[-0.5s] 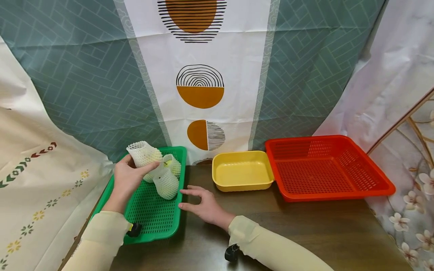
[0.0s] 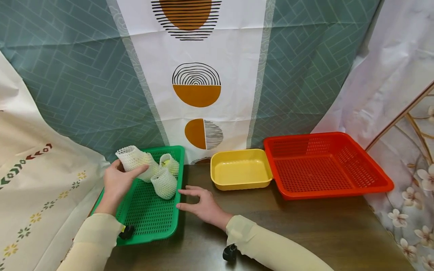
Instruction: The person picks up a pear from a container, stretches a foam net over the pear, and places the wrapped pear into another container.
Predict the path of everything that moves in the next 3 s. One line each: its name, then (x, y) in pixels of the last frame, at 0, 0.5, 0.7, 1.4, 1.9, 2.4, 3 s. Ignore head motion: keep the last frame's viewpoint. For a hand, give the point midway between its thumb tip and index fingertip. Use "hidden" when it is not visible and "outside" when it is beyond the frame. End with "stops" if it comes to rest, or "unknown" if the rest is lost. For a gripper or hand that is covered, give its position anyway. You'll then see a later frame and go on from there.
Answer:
pear wrapped in white foam net: (134, 161) (129, 171) (134, 177) (140, 185) (142, 189) stops
left hand: (136, 164) (128, 172) (130, 177) (138, 184) (141, 189) (144, 187) unknown
right hand: (176, 198) (176, 198) (176, 198) (176, 199) (176, 199) (175, 199) (203, 179)

